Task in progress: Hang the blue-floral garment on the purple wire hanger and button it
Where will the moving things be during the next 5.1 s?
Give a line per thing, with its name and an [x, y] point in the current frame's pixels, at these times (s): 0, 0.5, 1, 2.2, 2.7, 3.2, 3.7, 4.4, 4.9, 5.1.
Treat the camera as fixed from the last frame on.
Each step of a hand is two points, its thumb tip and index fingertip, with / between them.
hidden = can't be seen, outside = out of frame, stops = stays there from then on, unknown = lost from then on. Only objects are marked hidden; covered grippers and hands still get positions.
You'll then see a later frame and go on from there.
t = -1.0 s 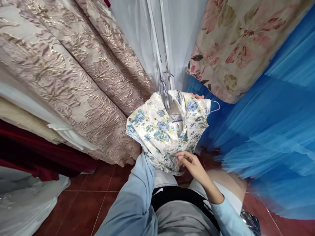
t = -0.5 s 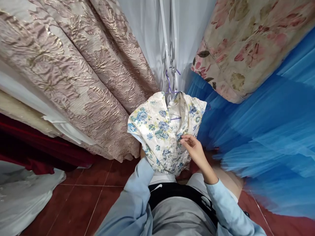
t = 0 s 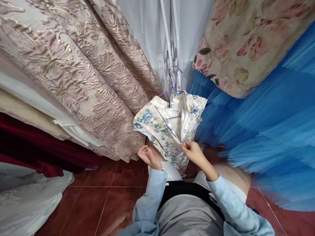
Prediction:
blue-floral white garment: [170, 130] [173, 121] [175, 125] [172, 119] [176, 117] [180, 121] [182, 128] [189, 162] [190, 134] [177, 129]
right hand: [179, 146]/[183, 151] [178, 139]/[182, 146] [173, 103]/[173, 108] [173, 136]/[177, 141] [174, 147]/[171, 133] [177, 148]/[173, 140] [174, 152]/[170, 140] [186, 153]/[186, 156] [198, 111]/[202, 114] [185, 99]/[188, 102]

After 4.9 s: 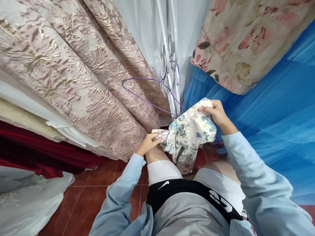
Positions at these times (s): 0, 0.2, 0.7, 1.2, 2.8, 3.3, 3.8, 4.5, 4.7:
blue-floral white garment: [190, 132] [176, 128] [172, 121] [173, 119] hidden hidden [171, 124] [187, 119] [187, 119]
purple wire hanger: [157, 94] [157, 94] [157, 94] [157, 94] hidden hidden [182, 100] stops
left hand: [162, 138]/[161, 141] [149, 131]/[149, 130] [133, 119]/[135, 119] [145, 97]/[144, 92] unknown
right hand: [198, 109]/[202, 111] [184, 96]/[187, 99] [180, 95]/[182, 95] [187, 93]/[189, 95] [159, 175]/[158, 169] [185, 155]/[184, 155] [178, 137]/[182, 141] [183, 149]/[183, 151] [187, 151]/[186, 152]

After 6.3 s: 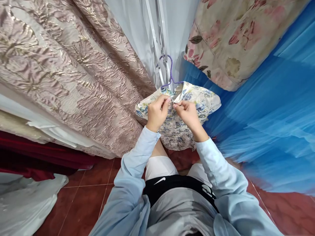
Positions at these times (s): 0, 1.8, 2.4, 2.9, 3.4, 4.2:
blue-floral white garment: [178, 116] [180, 112] [179, 143] [193, 150] [176, 121] [171, 118]
right hand: [172, 105]/[177, 110] [167, 133]/[167, 136] [171, 149]/[172, 139] [199, 145]/[204, 148] [185, 98]/[184, 98] [190, 97]/[193, 91]

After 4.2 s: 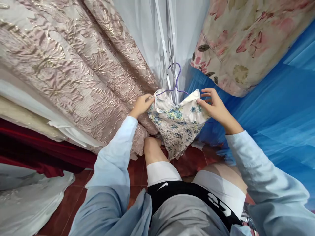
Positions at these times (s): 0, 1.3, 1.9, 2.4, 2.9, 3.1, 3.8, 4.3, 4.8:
blue-floral white garment: [177, 122] [179, 137] hidden hidden [169, 133] [174, 130] [181, 120] [183, 123] [180, 122]
purple wire hanger: [176, 98] [158, 104] hidden hidden [173, 103] stops
right hand: [197, 102]/[200, 97] [195, 140]/[189, 144] [195, 173]/[186, 167] [195, 152]/[192, 149] [180, 147]/[186, 153] [181, 151]/[186, 157] [187, 153]/[188, 150] [184, 160]/[189, 166] [184, 127]/[181, 129]

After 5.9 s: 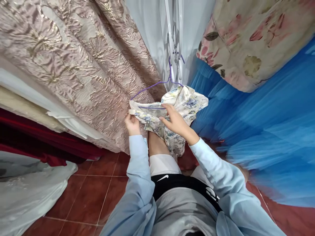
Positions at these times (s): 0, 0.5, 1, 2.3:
blue-floral white garment: [172, 116] [190, 121] hidden [182, 143]
purple wire hanger: [167, 96] [167, 100] [175, 97] [176, 96]
left hand: [131, 105]/[137, 109] [166, 124]/[164, 126] unknown
right hand: [161, 119]/[160, 109] [158, 125]/[155, 114] [159, 127]/[154, 111] [210, 136]/[210, 132]

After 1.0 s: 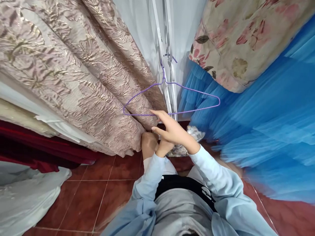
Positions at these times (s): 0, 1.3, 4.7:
blue-floral white garment: hidden [176, 143] [166, 127]
right hand: [153, 128]/[148, 112] [202, 136]/[203, 132] [189, 103]/[192, 106]

